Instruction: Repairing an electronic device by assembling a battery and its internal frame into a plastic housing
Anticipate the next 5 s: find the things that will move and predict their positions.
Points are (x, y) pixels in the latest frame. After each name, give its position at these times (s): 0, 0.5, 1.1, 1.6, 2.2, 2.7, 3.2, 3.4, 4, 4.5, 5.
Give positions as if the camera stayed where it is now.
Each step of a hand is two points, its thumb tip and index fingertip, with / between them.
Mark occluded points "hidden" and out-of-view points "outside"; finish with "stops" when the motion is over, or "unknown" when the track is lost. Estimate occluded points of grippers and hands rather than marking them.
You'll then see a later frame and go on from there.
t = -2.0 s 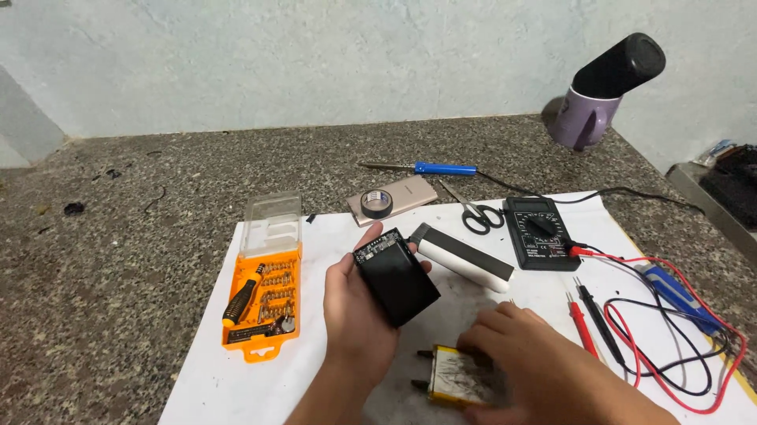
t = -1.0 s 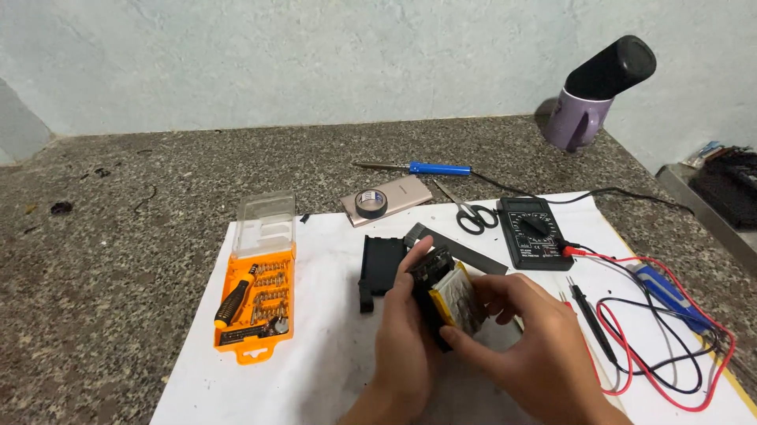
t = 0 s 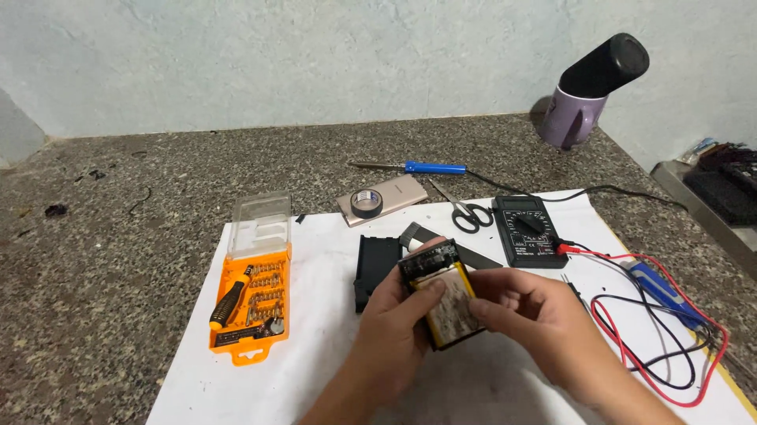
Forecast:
black plastic housing with circuit board: (442, 294) (452, 283) (463, 297) (473, 302) (472, 300) (482, 304) (494, 316) (494, 314) (494, 314) (488, 313) (474, 313)
silver battery with yellow edges: (448, 305) (454, 290) (464, 306) (475, 315) (475, 312) (484, 317) (497, 327) (497, 327) (497, 326) (490, 326) (478, 325)
left hand: (444, 283)/(443, 243) (456, 303)/(463, 283) (456, 296)/(466, 287) (468, 305)/(479, 293) (469, 304)/(476, 292) (476, 310)/(481, 303) (492, 317)/(489, 321) (492, 314)/(492, 315) (490, 319)/(492, 317) (484, 310)/(487, 313) (460, 288)/(477, 296)
right hand: (473, 308)/(459, 281) (483, 298)/(473, 273) (482, 301)/(479, 297) (498, 282)/(486, 273) (503, 284)/(492, 262) (506, 282)/(495, 265) (485, 305)/(485, 272) (487, 306)/(486, 268) (488, 305)/(488, 262) (489, 298)/(485, 246) (494, 281)/(483, 279)

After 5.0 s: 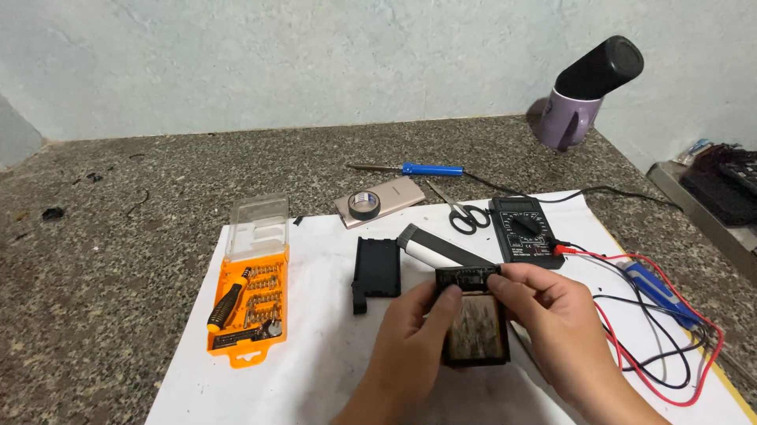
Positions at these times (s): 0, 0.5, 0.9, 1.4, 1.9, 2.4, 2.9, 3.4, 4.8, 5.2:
black plastic housing with circuit board: (472, 315) (468, 321) (465, 325) (465, 300) (473, 305) (477, 300) (467, 312) (460, 308) (465, 343) (465, 343)
silver battery with yellow edges: (475, 327) (470, 335) (466, 339) (469, 329) (471, 319) (474, 310) (456, 318) (449, 309) (455, 342) (455, 342)
white cleaning brush with black bristles: (450, 254) (450, 254) (450, 254) (450, 254) (450, 254) (450, 254) (450, 254) (450, 254) (502, 267) (512, 265)
left hand: (458, 290)/(474, 298) (449, 287)/(459, 316) (457, 290)/(468, 287) (465, 302)/(468, 278) (471, 318)/(474, 289) (471, 327)/(465, 273) (435, 297)/(454, 282) (449, 350)/(437, 287) (443, 277)/(437, 261) (446, 292)/(446, 285)
right hand: (492, 282)/(480, 281) (487, 291)/(477, 284) (473, 298)/(466, 283) (479, 309)/(474, 276) (486, 321)/(483, 291) (502, 287)/(495, 267) (484, 345)/(469, 255) (486, 318)/(476, 274) (513, 273)/(509, 265) (523, 265)/(511, 264)

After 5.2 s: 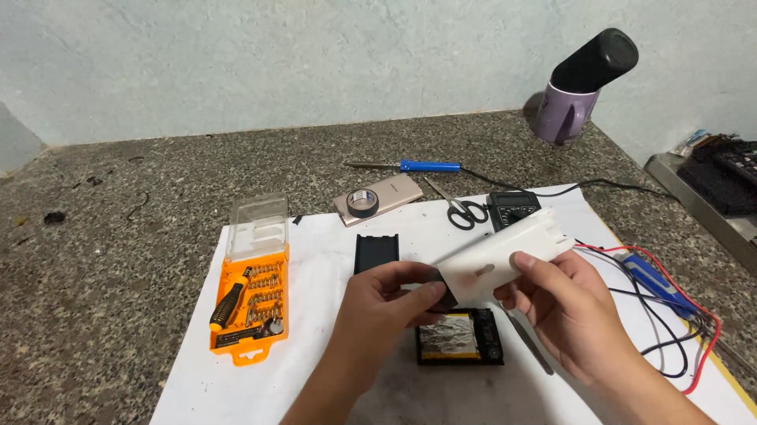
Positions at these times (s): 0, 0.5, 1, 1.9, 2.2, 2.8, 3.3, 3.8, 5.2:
black plastic housing with circuit board: (459, 336) (459, 336) (459, 337) (452, 318) (448, 316) (450, 314) (463, 323) (478, 341) (463, 329)
silver battery with yellow edges: (448, 335) (448, 335) (446, 335) (442, 315) (440, 312) (442, 310) (446, 324) hidden (452, 327)
white cleaning brush with black bristles: (499, 259) (488, 272) (509, 284) (513, 281) (513, 278) (525, 289) (494, 291) (471, 311) (480, 280)
left hand: (442, 287)/(442, 280) (466, 303)/(458, 290) (454, 374)/(448, 309) (448, 345)/(436, 277) (439, 343)/(439, 274) (440, 344)/(437, 272) (445, 363)/(440, 271) (458, 368)/(448, 262) (444, 357)/(437, 255)
right hand: (518, 259)/(506, 259) (489, 285)/(494, 271) (506, 296)/(497, 271) (512, 296)/(518, 283) (515, 285)/(548, 294) (522, 283)/(544, 280) (502, 290)/(504, 276) (476, 321)/(477, 291) (494, 303)/(483, 263)

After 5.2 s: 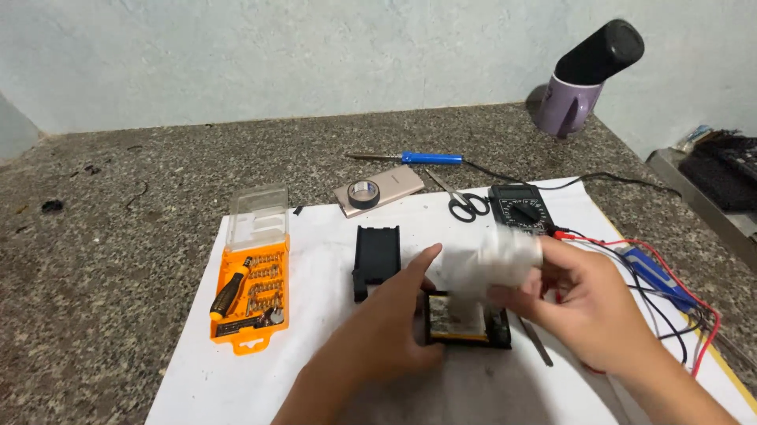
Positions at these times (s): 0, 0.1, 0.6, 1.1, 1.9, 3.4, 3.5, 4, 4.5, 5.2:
black plastic housing with circuit board: (467, 320) (457, 317) (465, 315) (430, 273) (422, 269) (436, 300) stops
silver battery with yellow edges: (457, 318) (447, 314) (455, 317) (425, 272) (419, 270) (426, 302) (427, 301) (425, 301) (429, 304) (430, 304)
white cleaning brush with black bristles: (488, 269) (497, 291) (564, 225) (536, 267) (512, 296) (545, 251) (545, 254) (540, 263) (541, 265) (548, 253)
left hand: (447, 347)/(441, 246) (446, 348)/(441, 249) (468, 346)/(456, 268) (442, 269)/(440, 275) (428, 257)/(431, 273) (446, 342)/(438, 287) (446, 343)/(437, 289) (439, 338)/(436, 284) (442, 342)/(437, 285) (444, 345)/(438, 281)
right hand: (499, 294)/(488, 255) (498, 295)/(493, 260) (566, 234)/(576, 207) (512, 283)/(523, 248) (486, 323)/(492, 269) (554, 262)/(552, 226) (554, 268)/(547, 234) (551, 277)/(534, 230) (552, 275)/(539, 228) (551, 270)/(555, 230)

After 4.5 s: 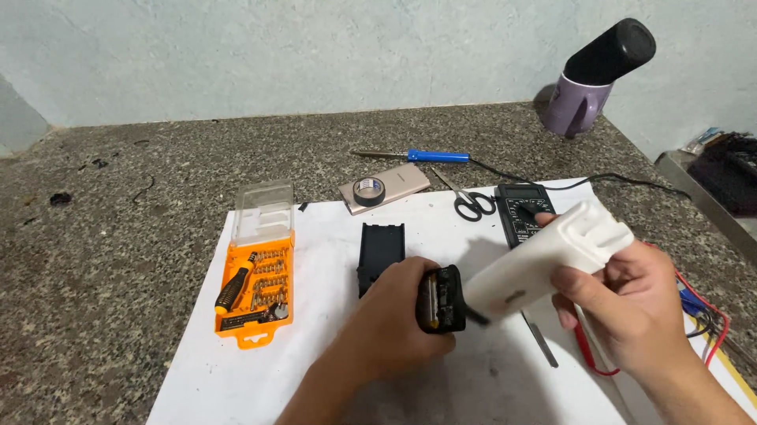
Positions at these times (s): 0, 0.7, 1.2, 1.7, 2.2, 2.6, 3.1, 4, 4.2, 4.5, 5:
black plastic housing with circuit board: (441, 300) (442, 300) (445, 304) (445, 306) (442, 302) (443, 304) (438, 299) (432, 296) (434, 295) (433, 294) (455, 318)
silver battery with yellow edges: (432, 301) (432, 301) (434, 304) (435, 306) (431, 302) (432, 304) (428, 299) (424, 296) (424, 295) (423, 294) (447, 316)
white cleaning brush with black bristles: (545, 263) (553, 252) (548, 257) (543, 262) (547, 263) (541, 272) (548, 270) (568, 242) (567, 239) (539, 244) (556, 233)
left hand: (445, 339)/(440, 282) (447, 342)/(441, 279) (446, 344)/(443, 283) (446, 347)/(443, 284) (445, 342)/(440, 283) (446, 343)/(441, 284) (443, 337)/(436, 282) (413, 322)/(457, 270) (419, 321)/(455, 266) (431, 318)/(445, 269) (461, 351)/(445, 259)
right hand: (556, 274)/(544, 226) (555, 268)/(560, 228) (547, 276)/(550, 237) (541, 282)/(543, 245) (549, 278)/(549, 245) (541, 288)/(543, 247) (552, 285)/(550, 243) (570, 239)/(575, 216) (568, 243)/(572, 206) (548, 265)/(548, 222) (561, 246)/(565, 229)

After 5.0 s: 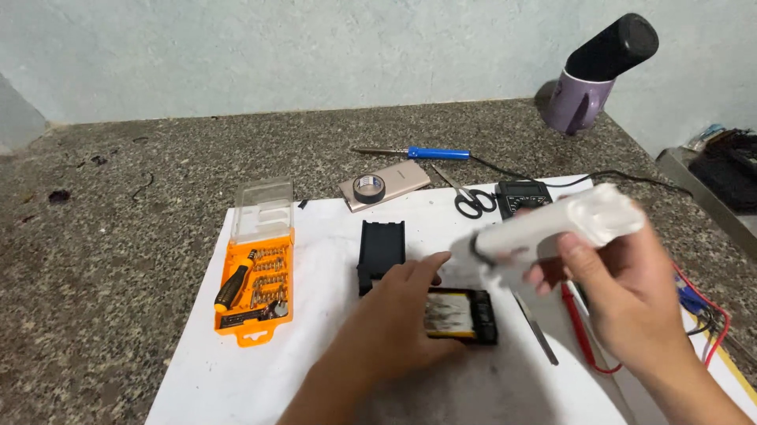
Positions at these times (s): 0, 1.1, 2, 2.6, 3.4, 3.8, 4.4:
black plastic housing with circuit board: (455, 315) (455, 301) (469, 314) (471, 313) (472, 306) stops
silver battery with yellow edges: (447, 314) (443, 297) (453, 318) (471, 325) (467, 313) stops
white cleaning brush with black bristles: (557, 230) (491, 275) (490, 279) (494, 274) (503, 270) (501, 268) (507, 256)
left hand: (461, 348)/(445, 256) (440, 331)/(446, 246) (481, 368)/(445, 249) (466, 363)/(441, 240) unknown
right hand: (562, 243)/(566, 226) (488, 288)/(484, 268) (493, 284)/(485, 253) (499, 282)/(492, 255) (503, 284)/(508, 262) (500, 282)/(501, 257) (494, 287)/(506, 276)

